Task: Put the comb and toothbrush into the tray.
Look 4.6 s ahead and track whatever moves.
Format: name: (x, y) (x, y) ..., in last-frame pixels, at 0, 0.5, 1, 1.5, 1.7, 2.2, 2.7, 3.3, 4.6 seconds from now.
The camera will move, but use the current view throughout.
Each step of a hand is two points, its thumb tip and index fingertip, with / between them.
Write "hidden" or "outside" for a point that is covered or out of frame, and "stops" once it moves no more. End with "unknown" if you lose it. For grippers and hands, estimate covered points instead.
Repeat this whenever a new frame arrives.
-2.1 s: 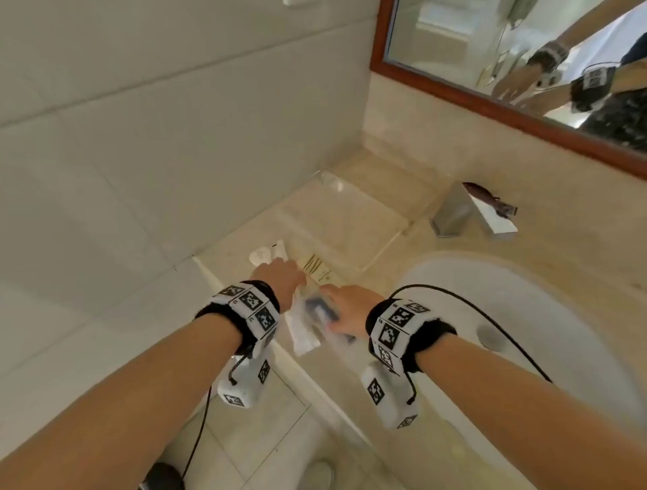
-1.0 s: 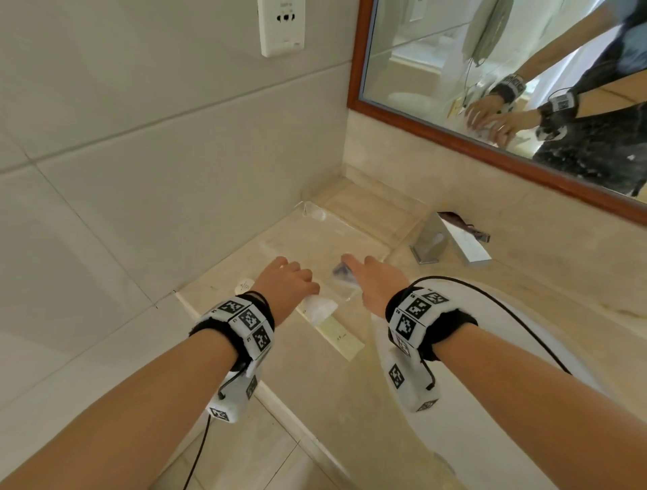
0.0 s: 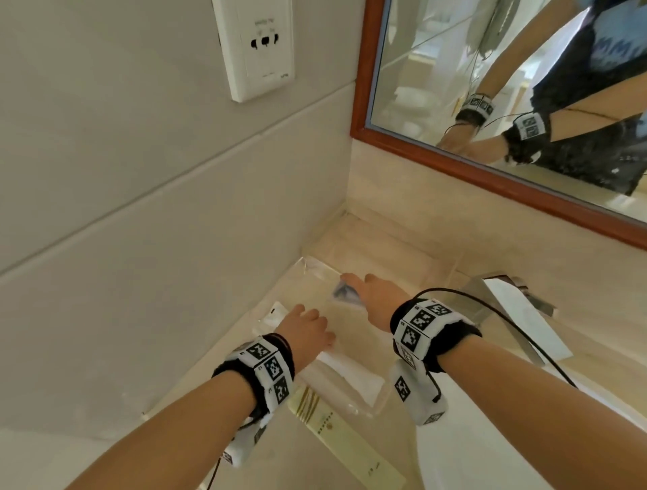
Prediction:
blue razor in clear wrapper: (348, 294) (342, 303) (342, 308) (346, 314) (346, 315) (346, 313) (351, 311) stops
long cream box with gold stripes: (344, 439) (344, 439) (344, 439) (344, 439) (344, 439) (344, 439) (344, 439) (312, 418) (325, 327)
left hand: (319, 339)/(327, 333) (330, 374)/(326, 381) (323, 344)/(325, 333) (322, 340)/(321, 324) (323, 340)/(322, 323) (315, 346)/(319, 321) (290, 407)/(302, 371) (239, 421)/(256, 393) (293, 302)/(296, 278)
right hand: (372, 306)/(340, 277) (364, 309)/(334, 283) (363, 313)/(342, 290) (370, 322)/(350, 300) (370, 317)/(352, 295) (369, 324)/(341, 298) (341, 409)/(322, 388) (327, 460)/(318, 406) (342, 344)/(333, 314)

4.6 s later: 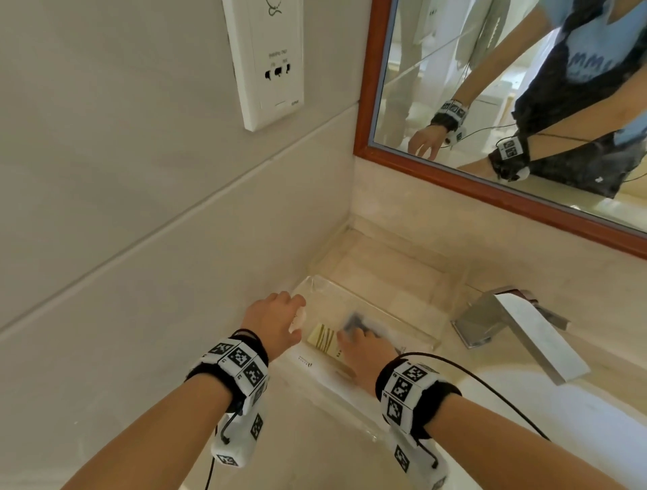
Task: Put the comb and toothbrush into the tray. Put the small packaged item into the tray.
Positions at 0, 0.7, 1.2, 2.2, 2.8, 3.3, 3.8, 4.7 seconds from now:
long cream box with gold stripes: (336, 347) (344, 360) (345, 359) hidden hidden hidden hidden hidden
small round white soap: (297, 318) (319, 310) (307, 325) hidden hidden hidden hidden hidden
left hand: (304, 323)/(306, 299) (307, 308)/(327, 295) (309, 329)/(320, 318) outside outside outside outside outside
right hand: (355, 365)/(344, 334) (369, 346)/(354, 319) (368, 349)/(358, 338) outside outside outside outside outside

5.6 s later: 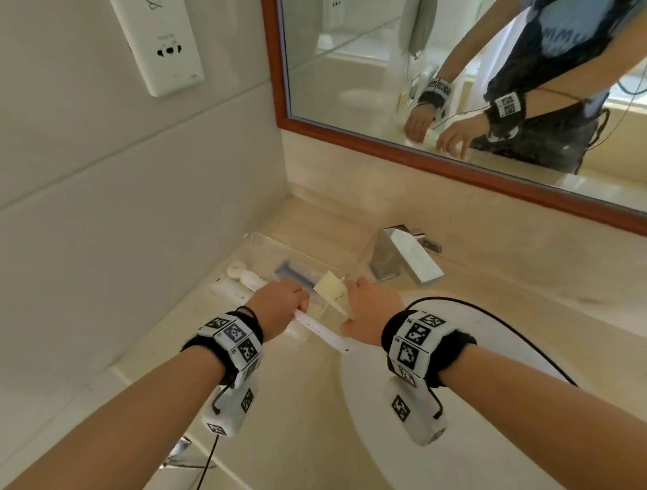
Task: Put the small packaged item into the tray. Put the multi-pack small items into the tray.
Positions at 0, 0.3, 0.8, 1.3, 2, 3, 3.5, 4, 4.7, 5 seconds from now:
long white toiletry packet: (298, 314) (274, 296) (272, 307) (265, 311) stops
long cream box with gold stripes: (336, 293) (295, 258) (276, 250) (258, 262) (259, 284) (271, 292) stops
left hand: (296, 307)/(305, 306) (252, 283)/(282, 280) (267, 289)/(280, 280) (255, 296)/(268, 297) (246, 271)/(240, 289) (333, 280)/(341, 283) (494, 350)/(498, 350) outside outside outside
right hand: (343, 318)/(349, 293) (303, 280)/(312, 261) (270, 263)/(286, 242) (267, 271)/(264, 248) (276, 294)/(266, 281) (361, 298)/(352, 287) (528, 378)/(510, 356) outside outside outside

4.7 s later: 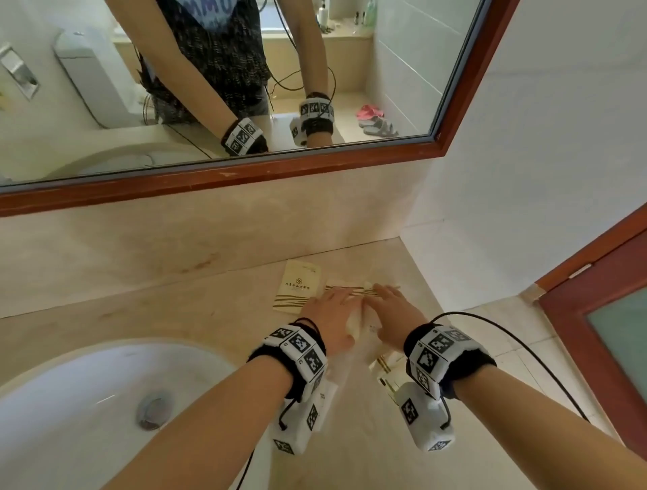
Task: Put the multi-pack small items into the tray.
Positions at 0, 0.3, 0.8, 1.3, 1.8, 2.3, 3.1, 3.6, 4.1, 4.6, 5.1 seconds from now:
cream sachet with gold stripes: (344, 296) (347, 302) (350, 303) (329, 300) (162, 348) outside outside outside outside outside outside
cream sachet with gold stripes: (376, 295) (383, 299) (381, 298) (358, 297) (204, 338) outside outside outside outside outside outside
left hand: (352, 335)/(361, 293) (358, 326)/(346, 291) (339, 323)/(352, 290) (313, 324)/(331, 287) (123, 404)/(147, 341) outside outside outside outside outside outside
right hand: (382, 323)/(362, 297) (373, 307)/(378, 283) (378, 320)/(387, 280) (367, 319)/(357, 274) (213, 373)/(194, 316) outside outside outside outside outside outside

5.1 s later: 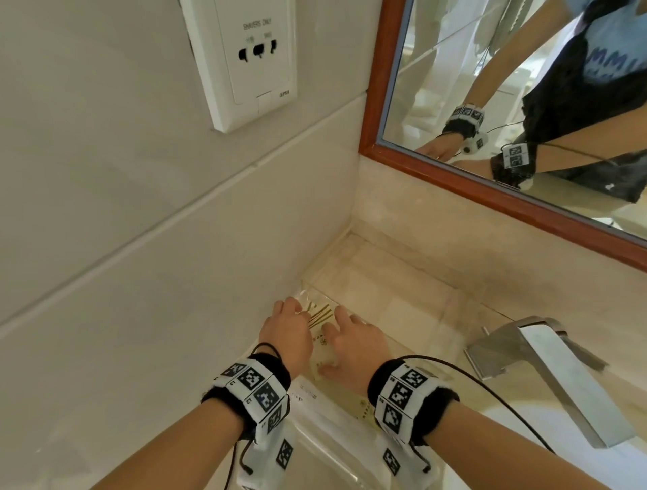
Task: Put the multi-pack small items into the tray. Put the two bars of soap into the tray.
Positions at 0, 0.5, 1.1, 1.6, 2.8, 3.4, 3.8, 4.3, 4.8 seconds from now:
cream sachet with gold stripes: (323, 328) (316, 319) (340, 339) stops
left hand: (303, 322)/(309, 309) (299, 318)/(305, 306) (321, 318)/(331, 309) (522, 378)/(510, 371) outside outside outside outside outside
right hand: (322, 361)/(326, 328) (330, 342)/(319, 323) (370, 335)/(363, 324) (579, 400)/(561, 367) outside outside outside outside outside

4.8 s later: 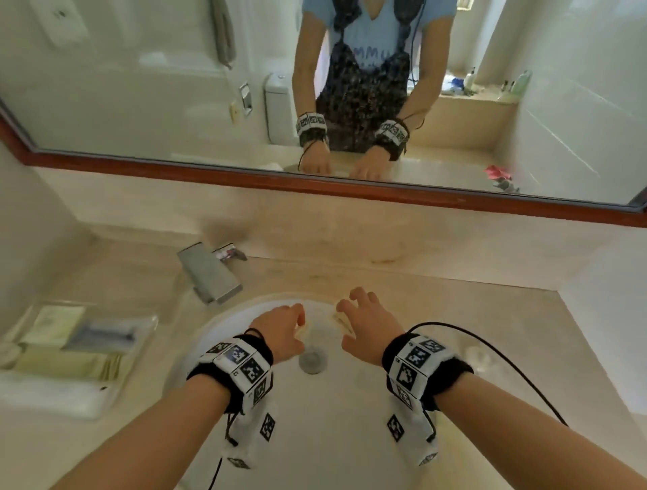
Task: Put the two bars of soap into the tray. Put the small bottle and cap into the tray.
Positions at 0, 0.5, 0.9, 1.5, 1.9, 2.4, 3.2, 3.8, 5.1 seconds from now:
cream sachet with gold stripes: (302, 329) (123, 333) (26, 327) (53, 329) (22, 323) (9, 316) hidden hidden hidden
cream sachet with gold stripes: (344, 323) (157, 348) (68, 330) (47, 325) (10, 317) outside outside outside hidden
left hand: (302, 340)/(301, 321) (118, 341)/(122, 325) (9, 331)/(15, 316) (30, 336)/(56, 314) outside/(5, 318) outside outside/(1, 320) (131, 271)/(156, 270) (477, 364)/(493, 340)
right hand: (345, 335)/(340, 307) (166, 356)/(162, 335) (88, 336)/(92, 322) (68, 335)/(73, 319) (38, 330)/(33, 315) (28, 331)/(27, 318) (43, 326)/(36, 308) (184, 300)/(187, 294) (522, 438)/(474, 378)

